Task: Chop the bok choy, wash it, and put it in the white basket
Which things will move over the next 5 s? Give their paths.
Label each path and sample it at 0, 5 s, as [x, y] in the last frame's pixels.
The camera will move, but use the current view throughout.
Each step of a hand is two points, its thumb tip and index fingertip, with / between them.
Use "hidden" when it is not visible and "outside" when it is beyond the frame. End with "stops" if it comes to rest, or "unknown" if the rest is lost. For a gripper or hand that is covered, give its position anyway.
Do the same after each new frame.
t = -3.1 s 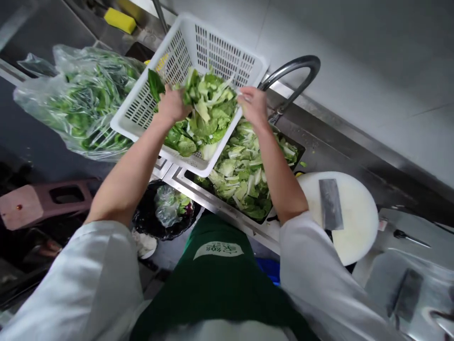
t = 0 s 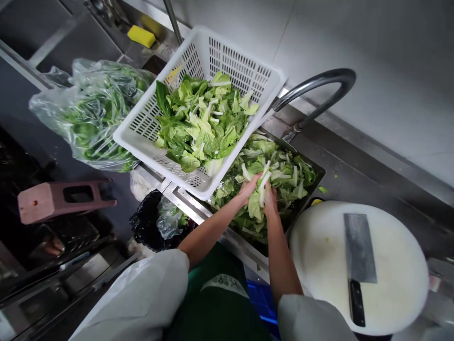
bunch of chopped bok choy: [258, 189] [204, 115]
left hand: [261, 173]/[262, 179] [285, 187]/[276, 177]

